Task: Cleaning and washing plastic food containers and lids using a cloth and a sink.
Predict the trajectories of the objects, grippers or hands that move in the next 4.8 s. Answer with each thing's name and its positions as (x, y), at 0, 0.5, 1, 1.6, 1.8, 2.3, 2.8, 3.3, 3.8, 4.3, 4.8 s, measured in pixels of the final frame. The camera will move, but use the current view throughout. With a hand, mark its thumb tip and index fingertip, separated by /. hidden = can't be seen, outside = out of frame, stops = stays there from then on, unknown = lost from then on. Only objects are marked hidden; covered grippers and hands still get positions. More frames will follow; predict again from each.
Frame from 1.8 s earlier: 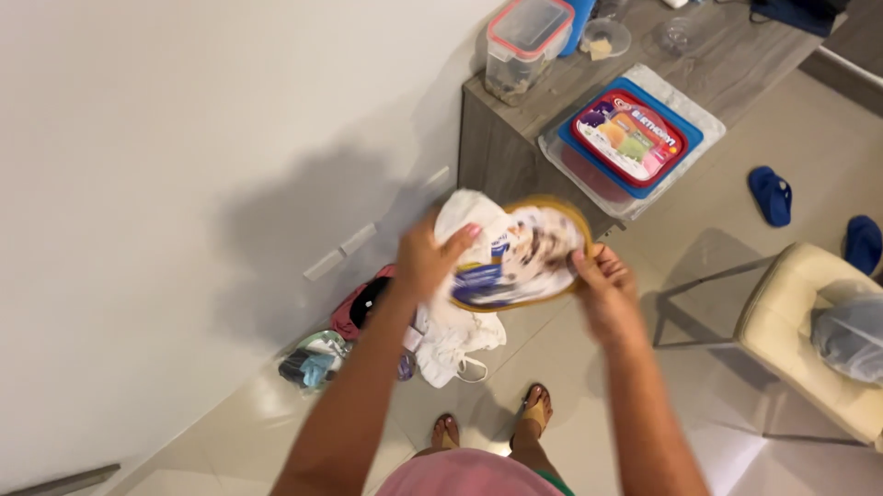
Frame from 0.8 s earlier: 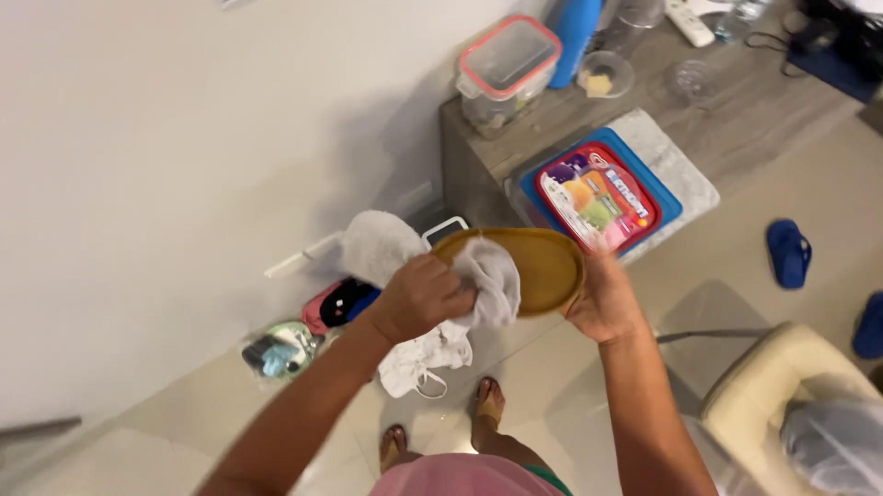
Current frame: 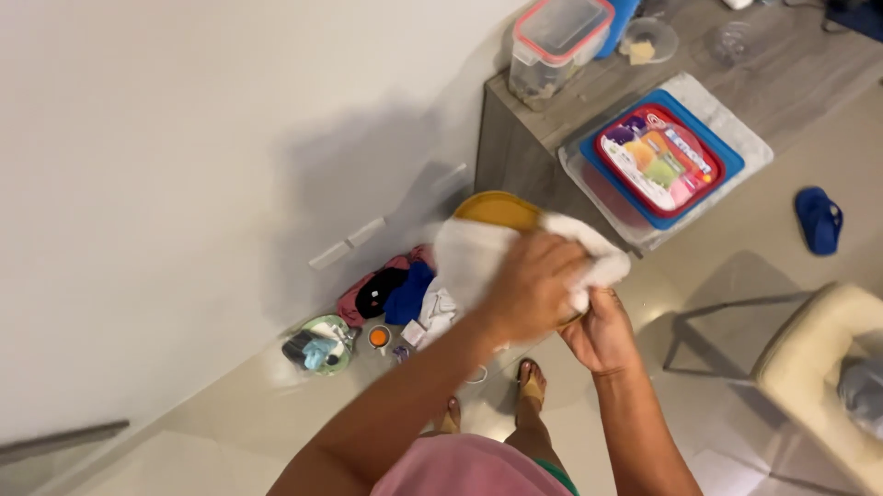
white cloth: (517, 259) (526, 250) (543, 228) (469, 188) (575, 257) (591, 302) (561, 313) (538, 310) (526, 295) (468, 246) (519, 271)
oval gold ice cream lid: (508, 223) (580, 303) (584, 316) (615, 322) (614, 325) (623, 346) (612, 340) (588, 339) (600, 307) (593, 318) (609, 298)
left hand: (548, 257)/(557, 233) (570, 283)/(573, 235) (539, 213)/(518, 210) (444, 150)/(461, 157) (552, 251)/(560, 227) (598, 279)/(599, 263) (582, 263)/(576, 262) (602, 297)/(595, 298) (594, 370)/(606, 364) (528, 243)/(526, 243) (532, 255)/(530, 248)
right hand: (606, 270)/(567, 252) (644, 306)/(596, 273) (657, 330)/(604, 297) (683, 337)/(636, 305) (677, 337)/(626, 301) (651, 349)/(610, 312) (589, 349)/(593, 312) (573, 357)/(585, 293) (632, 344)/(607, 315) (629, 346)/(621, 326) (610, 336)/(617, 303)

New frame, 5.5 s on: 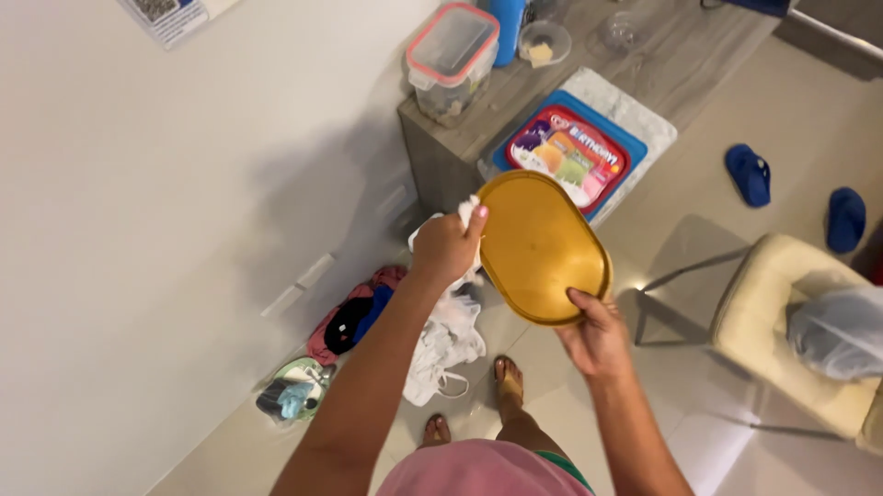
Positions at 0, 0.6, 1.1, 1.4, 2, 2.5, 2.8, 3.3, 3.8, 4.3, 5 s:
white cloth: (453, 234) (562, 258) (447, 228) (424, 235) (508, 156) (535, 175) (561, 140) (561, 140) hidden hidden hidden
oval gold ice cream lid: (542, 247) (628, 130) (577, 82) (562, 98) (565, 71) (565, 71) (565, 71) hidden hidden hidden hidden
left hand: (478, 206)/(462, 237) (552, 199)/(539, 217) (424, 174)/(433, 187) (403, 186)/(416, 204) (455, 122)/(470, 107) (499, 222)/(486, 226) (569, 218)/(562, 196) outside unknown
right hand: (574, 292)/(572, 263) (629, 207)/(628, 178) (573, 171)/(557, 148) (564, 191)/(547, 170) (548, 178)/(541, 161) (595, 157)/(615, 135) (672, 288)/(680, 273) outside outside unknown

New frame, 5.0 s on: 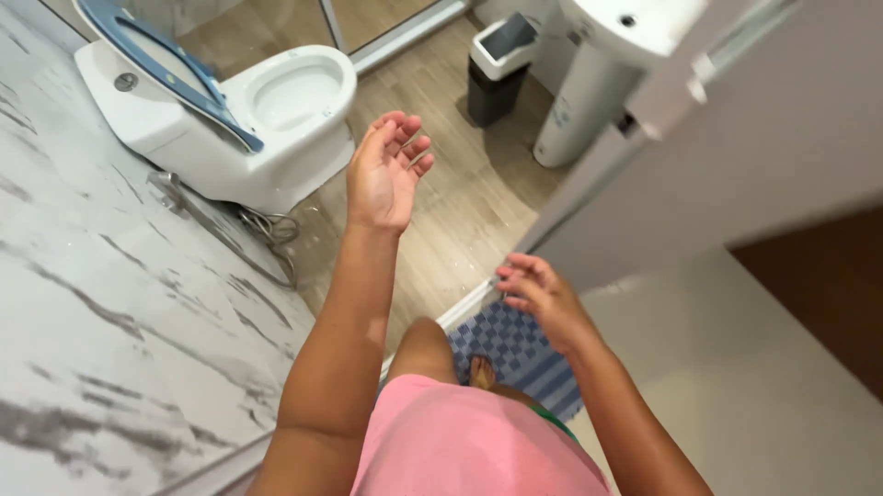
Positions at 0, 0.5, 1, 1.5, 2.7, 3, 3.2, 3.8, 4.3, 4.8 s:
pink and white plastic utensils: hidden (810, 30) (810, 30) (810, 30) (766, 16) outside (692, 50) (670, 59) (664, 56) (659, 56)
left hand: (388, 125)/(398, 118) (426, 48)/(438, 48) (602, 13)/(609, 20) outside/(617, 9) outside (676, 26)/(679, 33) (700, 24)/(703, 33) (694, 11)/(693, 25) (695, 10)/(678, 28) (674, 32)/(665, 42)
right hand: (520, 273)/(515, 256) (515, 190)/(519, 185) (744, 83)/(751, 89) (837, 122)/(833, 129) (780, 32)/(781, 34) (764, 26)/(766, 26) (683, 61)/(674, 74) (686, 45)/(665, 51) (684, 38)/(659, 49) (672, 43)/(657, 47)

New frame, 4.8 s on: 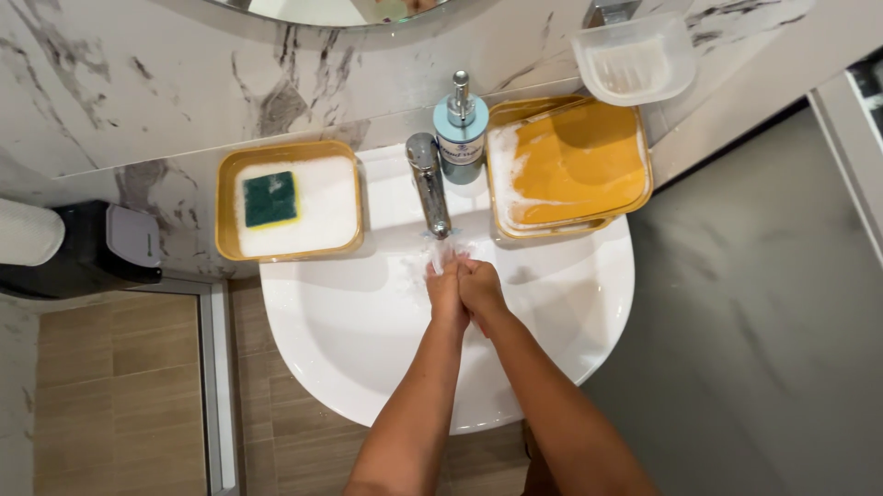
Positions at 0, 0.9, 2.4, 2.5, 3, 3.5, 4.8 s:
pink and white plastic utensils: (462, 287) (482, 305) (379, 280) (374, 279) (445, 268) (416, 325) (449, 302)
rectangular gold ice cream lid: (571, 164) (605, 209) (461, 280) (457, 284) (473, 297) (473, 299) (479, 317)
left hand: (452, 253)/(451, 254) (465, 259)/(474, 259) (407, 263)/(410, 258) (402, 265)/(404, 262) (451, 250)/(458, 259) (425, 266)/(428, 279) (460, 245)/(473, 262)
right hand: (460, 262)/(450, 270) (672, 245)/(665, 248) (523, 279)/(512, 285) (523, 274)/(510, 280) (481, 327)/(487, 308) (454, 359)/(452, 317) (513, 319)/(518, 307)

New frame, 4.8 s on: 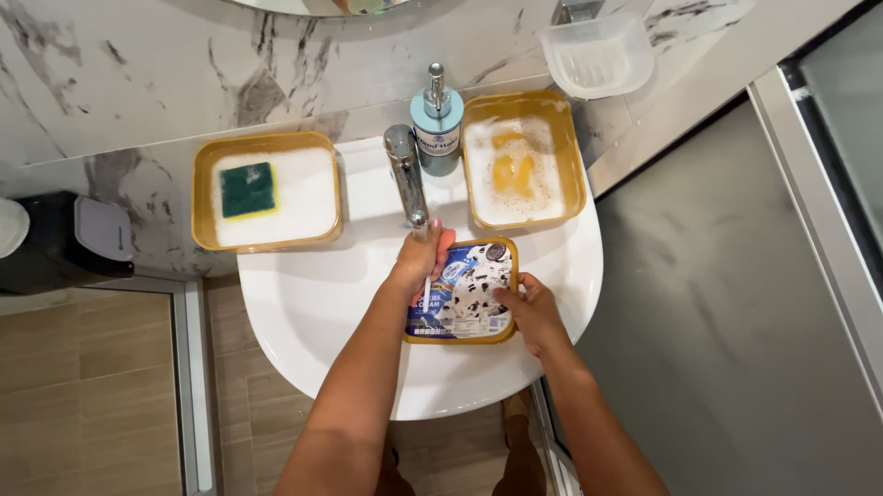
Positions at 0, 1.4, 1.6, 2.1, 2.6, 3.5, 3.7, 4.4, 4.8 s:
pink and white plastic utensils: (432, 276) (395, 302) (385, 305) (370, 268) (439, 269) (394, 322) (389, 325) (392, 248) (396, 289)
rectangular gold ice cream lid: (462, 291) (447, 268) (450, 276) (447, 285) (469, 292) (437, 276) (418, 271) (451, 272) (464, 276)
left hand: (438, 222)/(452, 238) (418, 253)/(420, 251) (401, 264)/(407, 259) (386, 263)/(374, 253) (439, 222)/(444, 220) (404, 249)/(410, 245) (388, 258)/(395, 247) (399, 231)/(391, 247) (404, 225)/(418, 236)
right hand: (495, 290)/(499, 279) (426, 294)/(432, 258) (435, 251)/(446, 233) (488, 262)/(484, 273) (500, 289)/(500, 295) (422, 268)/(429, 236) (436, 235)/(463, 206) (474, 292)/(475, 283) (494, 321)/(480, 309)

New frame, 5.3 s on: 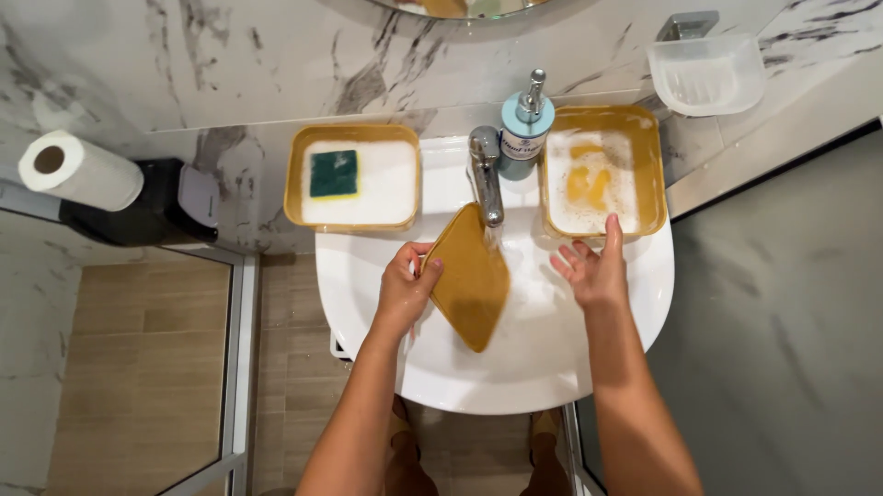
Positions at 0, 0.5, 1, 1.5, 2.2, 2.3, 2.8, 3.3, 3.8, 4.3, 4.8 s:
pink and white plastic utensils: (414, 269) (278, 295) (217, 357) (225, 365) (214, 374) (205, 380) (200, 402) (205, 393) (212, 385) (219, 381) (218, 379)
rectangular gold ice cream lid: (468, 277) (353, 287) (287, 278) (291, 273) (268, 268) (258, 269) (258, 284) (266, 277) (268, 271) stops
gold plastic tub: (600, 172) (548, 282) (457, 305) (480, 282) (481, 278) (465, 292) (485, 300) (516, 279) (478, 288) (540, 292) (475, 292)
left hand: (436, 257)/(431, 258) (318, 276)/(310, 266) (197, 284)/(203, 273) (187, 287)/(205, 278) (162, 289)/(183, 279) (153, 292)/(173, 281) (140, 317)/(159, 304) (147, 308)/(164, 294) (149, 303)/(169, 282) (154, 296)/(177, 277) (153, 298)/(174, 277)
right hand: (606, 226)/(596, 230) (580, 309)/(576, 307) (497, 298)/(500, 308) (468, 228)/(474, 231) (459, 303)/(463, 295) (453, 286)/(454, 279) (487, 239)/(488, 252) (546, 217)/(532, 235) (528, 242)/(493, 252) (523, 269)/(530, 273) (448, 320)/(458, 310)

